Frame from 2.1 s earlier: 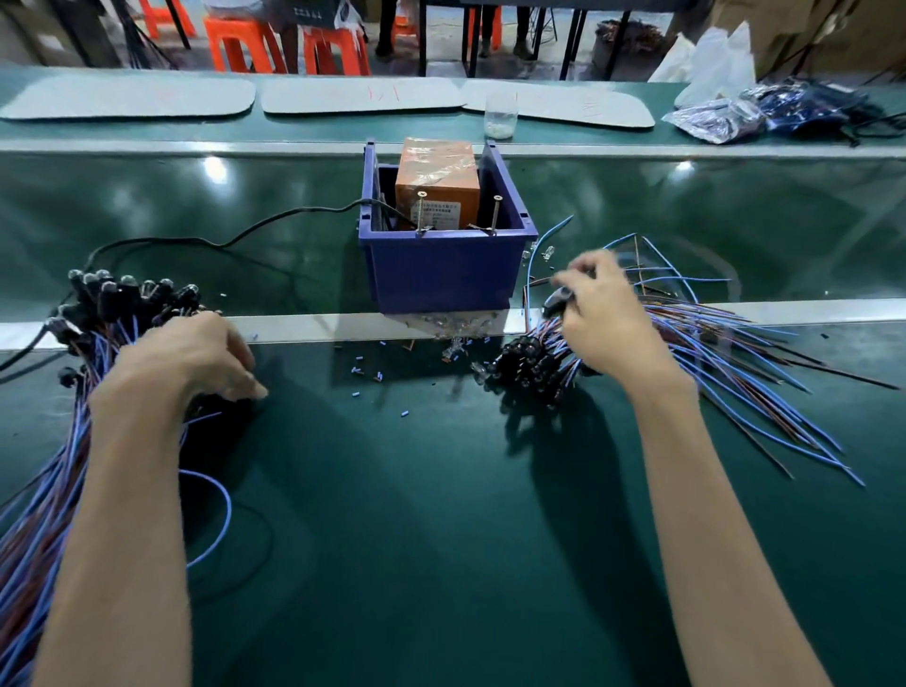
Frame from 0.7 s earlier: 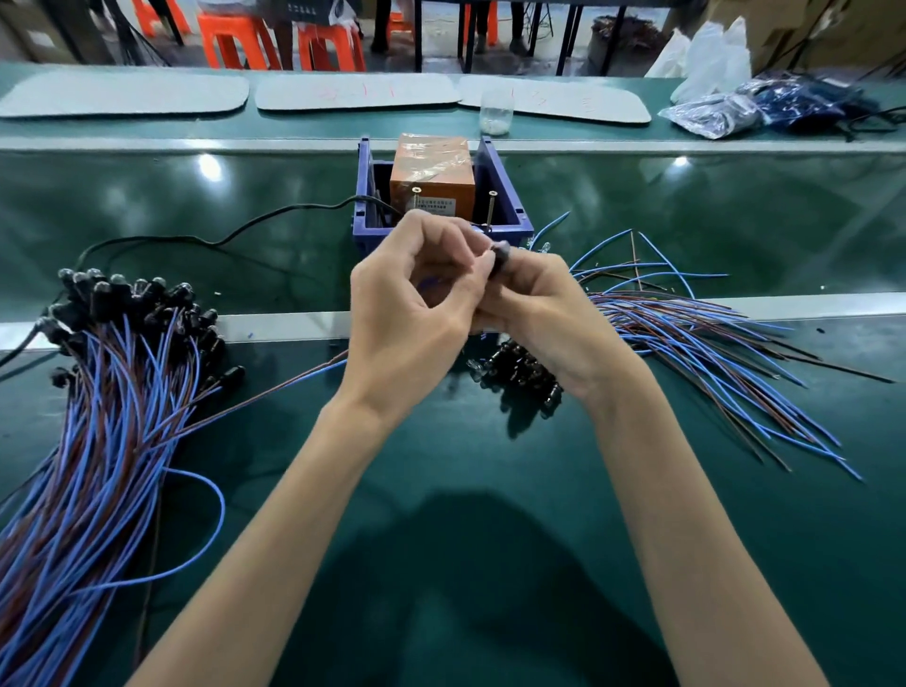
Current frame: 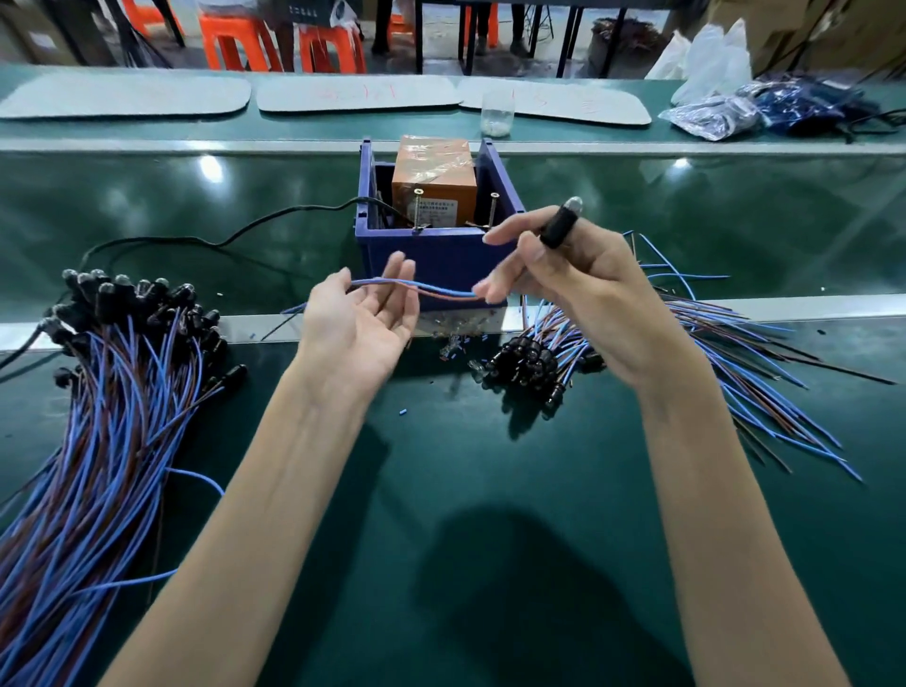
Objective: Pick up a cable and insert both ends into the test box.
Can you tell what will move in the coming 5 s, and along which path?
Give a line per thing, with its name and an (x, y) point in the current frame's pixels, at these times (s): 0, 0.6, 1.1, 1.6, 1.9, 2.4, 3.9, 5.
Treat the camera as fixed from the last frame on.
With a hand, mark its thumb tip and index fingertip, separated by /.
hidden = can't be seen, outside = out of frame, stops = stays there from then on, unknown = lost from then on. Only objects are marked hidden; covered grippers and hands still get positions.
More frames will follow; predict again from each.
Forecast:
blue and brown cable with bulb: (439, 292) (498, 383) (511, 415) (510, 396) (499, 368) (498, 347) stops
left hand: (353, 272)/(396, 259) (404, 236)/(429, 285) (470, 277)/(470, 311) (420, 251)/(445, 280) (371, 282)/(384, 233) (362, 238)/(354, 220) (353, 258)/(381, 241) (358, 260)/(391, 247)
right hand: (517, 243)/(489, 245) (576, 217)/(552, 238) (475, 258)/(461, 270) (529, 246)/(528, 257) (556, 246)/(537, 245) (552, 253)/(549, 237) (560, 261)/(540, 236) (554, 267)/(531, 246)

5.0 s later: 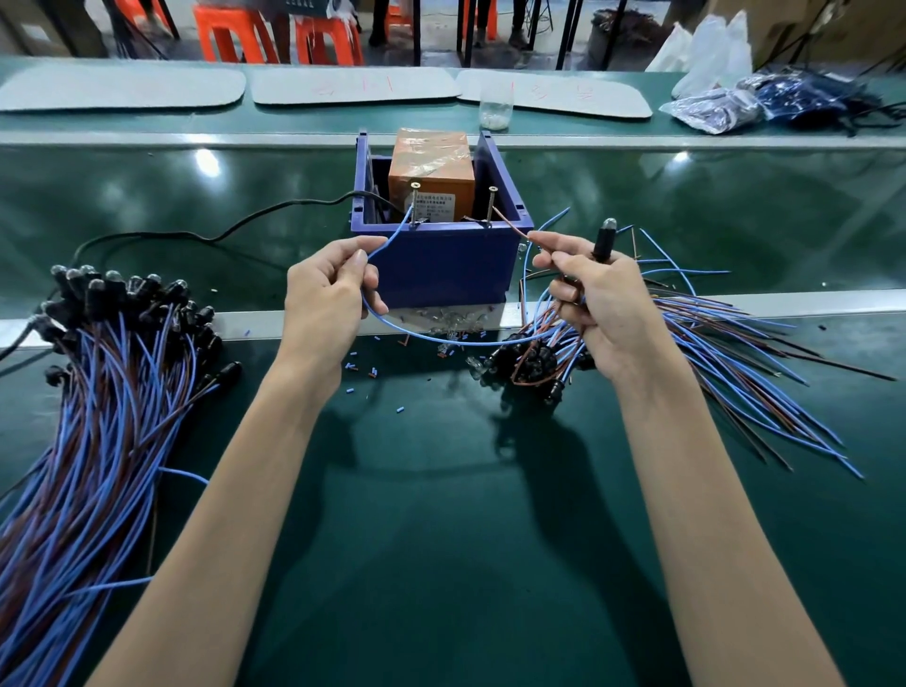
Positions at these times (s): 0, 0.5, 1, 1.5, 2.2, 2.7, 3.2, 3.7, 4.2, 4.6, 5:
blue and brown cable with bulb: (495, 343) (494, 360) (495, 363) (492, 358) (617, 203) (567, 318) hidden hidden hidden hidden hidden
blue and brown cable with bulb: (222, 375) (222, 375) (222, 375) (217, 384) (208, 398) (187, 445) (253, 427) (459, 310) (440, 293) (479, 350) (489, 372)
left hand: (354, 255)/(388, 242) (369, 259)/(402, 247) (376, 264)/(409, 251) (375, 287)/(397, 292) (260, 390)/(244, 370) (353, 334)/(349, 326) (445, 286)/(448, 270) (471, 240)/(501, 276) (331, 284)/(376, 273) (366, 261)/(396, 278) (385, 247)/(409, 268)
right hand: (553, 263)/(530, 241) (544, 264)/(520, 248) (546, 265)/(522, 249) (570, 212)/(528, 252) (609, 222)/(596, 180) (567, 327)/(532, 317) (533, 298)/(516, 261) (530, 220)/(501, 217) (547, 232)/(495, 268) (562, 207)/(542, 266) (521, 230)/(504, 264)

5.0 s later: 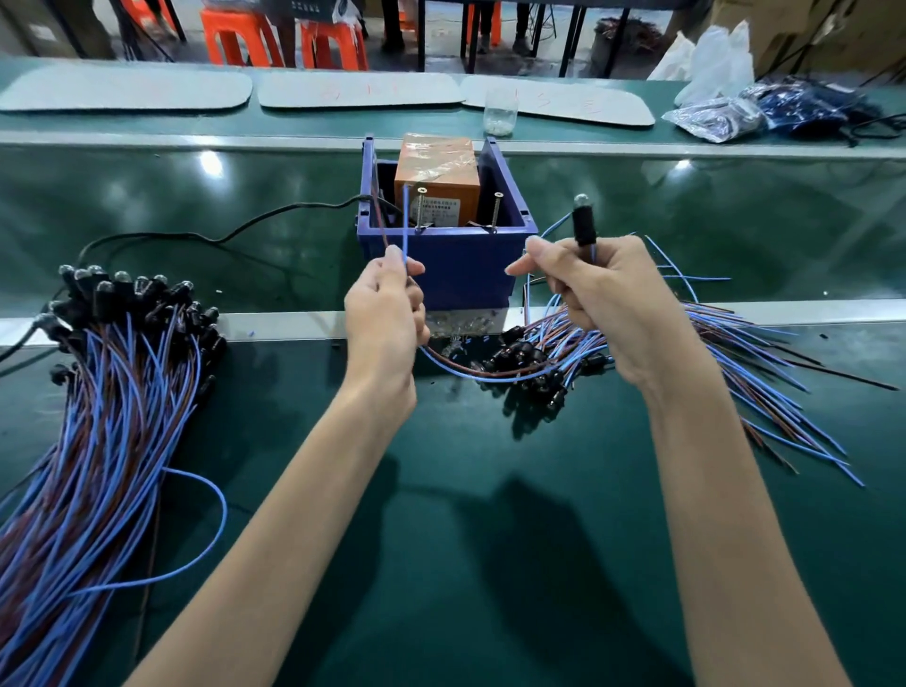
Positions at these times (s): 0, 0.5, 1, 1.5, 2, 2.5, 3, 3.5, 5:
blue and brown cable with bulb: (495, 377) (528, 408) (539, 382) (538, 370) (536, 349) (527, 340) (528, 366) (524, 368) (531, 362)
left hand: (392, 251)/(416, 272) (485, 271)/(511, 296) (439, 265)/(466, 271) (426, 293)/(453, 275) (396, 266)/(415, 256) (363, 261)/(384, 246) (376, 260)/(392, 245) (379, 259)/(396, 246) (377, 263)/(399, 250)
right hand: (528, 236)/(510, 269) (493, 268)/(488, 285) (550, 233)/(538, 255) (561, 252)/(535, 256) (567, 258)/(547, 247) (571, 257)/(550, 236) (535, 264)/(518, 239) (530, 260)/(515, 228) (537, 267)/(518, 241)

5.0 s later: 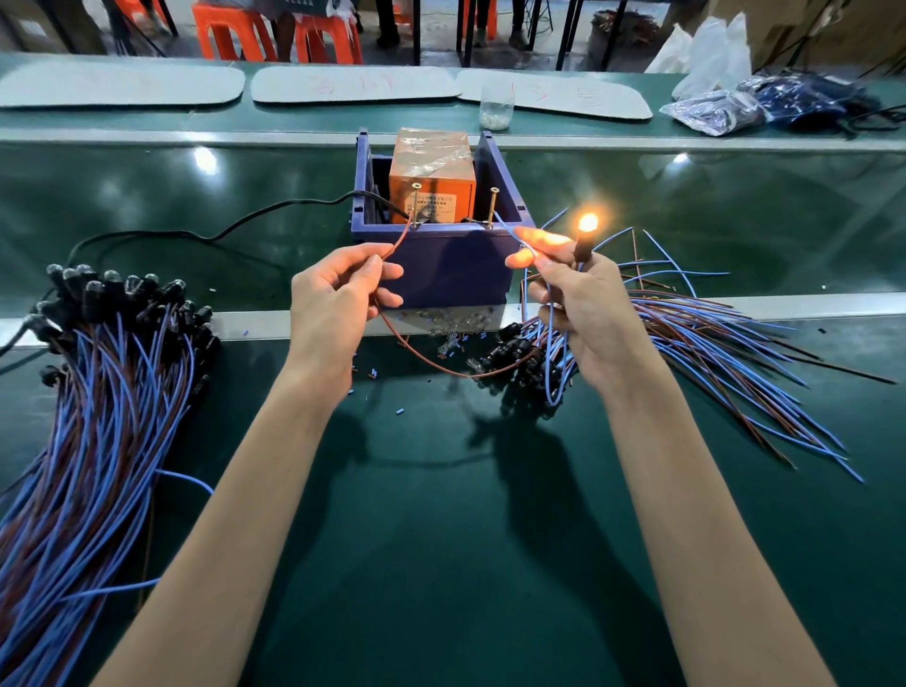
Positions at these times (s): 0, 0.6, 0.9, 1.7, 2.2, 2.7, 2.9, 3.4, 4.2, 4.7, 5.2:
blue and brown cable with bulb: (527, 360) (499, 366) (681, 160) (565, 302) hidden hidden hidden hidden hidden hidden hidden
blue and brown cable with bulb: hidden hidden hidden hidden (203, 388) (230, 391) (271, 417) (490, 241) (514, 395) (521, 398) (519, 391)
left hand: (371, 260)/(392, 247) (359, 362)/(375, 372) (296, 309)/(268, 297) (236, 349)/(233, 327) (236, 311)/(238, 291) (423, 211)/(411, 193) (504, 261)/(503, 240) (471, 245)/(515, 327) (454, 244)/(475, 294) (473, 264)/(502, 300) (463, 261)/(484, 303)
right hand: (533, 263)/(513, 237) (569, 214)/(523, 265) (667, 161)/(634, 142) (541, 319)/(523, 307) (525, 312)/(519, 305) (440, 300)/(423, 249) (444, 310)/(429, 295) (545, 199)/(527, 202) (510, 231)/(494, 259) (495, 257)/(491, 269) (525, 229)/(517, 233)

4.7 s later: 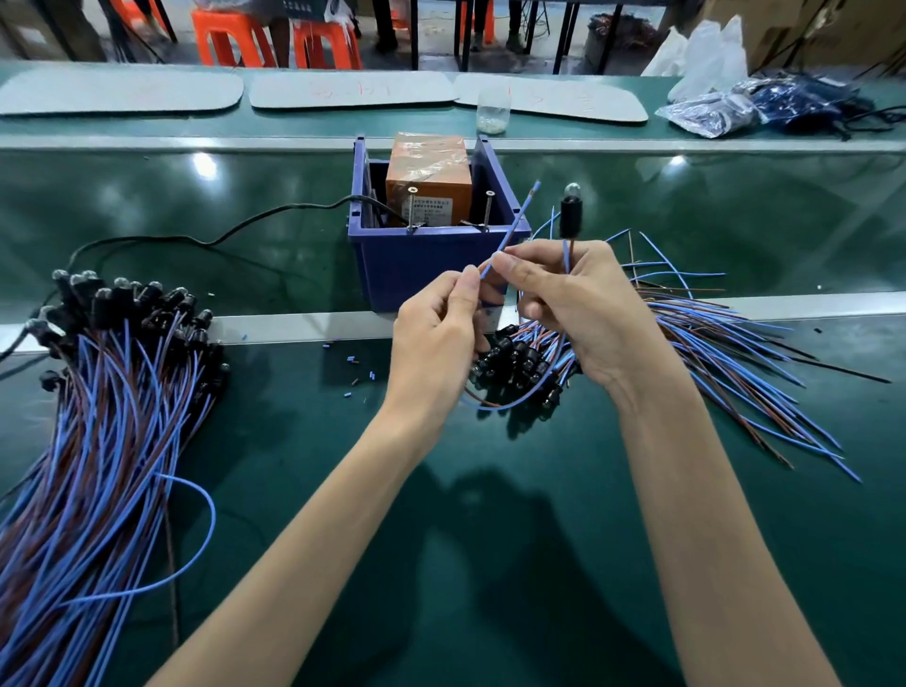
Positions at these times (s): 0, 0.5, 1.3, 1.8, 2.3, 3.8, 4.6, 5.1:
blue and brown cable with bulb: (518, 399) (516, 392) (505, 383) (485, 356) (502, 368) (501, 389) (510, 369) (533, 328)
left hand: (470, 266)/(499, 302) (459, 263)/(481, 305) (455, 276)/(465, 318) (424, 266)/(433, 303) (427, 298)/(459, 291) (419, 275)/(440, 265) (354, 250)/(344, 189) (341, 280)/(314, 228)
right hand: (492, 259)/(488, 271) (521, 232)/(513, 235) (538, 229)/(540, 239) (554, 212)/(543, 233) (510, 228)/(507, 245) (495, 216)/(463, 271) (550, 221)/(531, 232) (575, 245)/(556, 225)

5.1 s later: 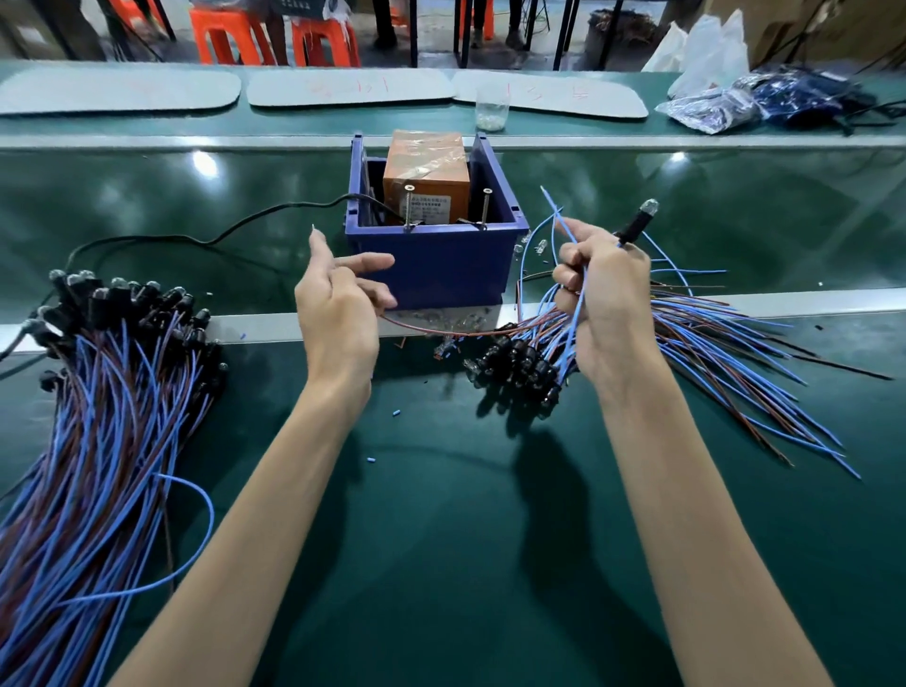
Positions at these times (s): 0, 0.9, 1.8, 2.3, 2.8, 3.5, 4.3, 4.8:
blue and brown cable with bulb: (531, 326) (513, 373) (490, 430) (480, 392) (520, 354) (516, 343) (515, 341) (516, 358)
left hand: (338, 278)/(310, 227) (373, 266)/(387, 244) (408, 292)/(425, 275) (378, 263)/(379, 246) (371, 278)/(388, 250) (359, 272)/(387, 250) (351, 283)/(386, 259) (388, 292)/(421, 281)
right hand: (572, 243)/(553, 223) (515, 260)/(505, 248) (438, 289)/(419, 300) (479, 259)/(461, 269) (545, 262)/(526, 243) (539, 254)/(516, 244) (536, 256)/(517, 253) (527, 248)/(506, 255)

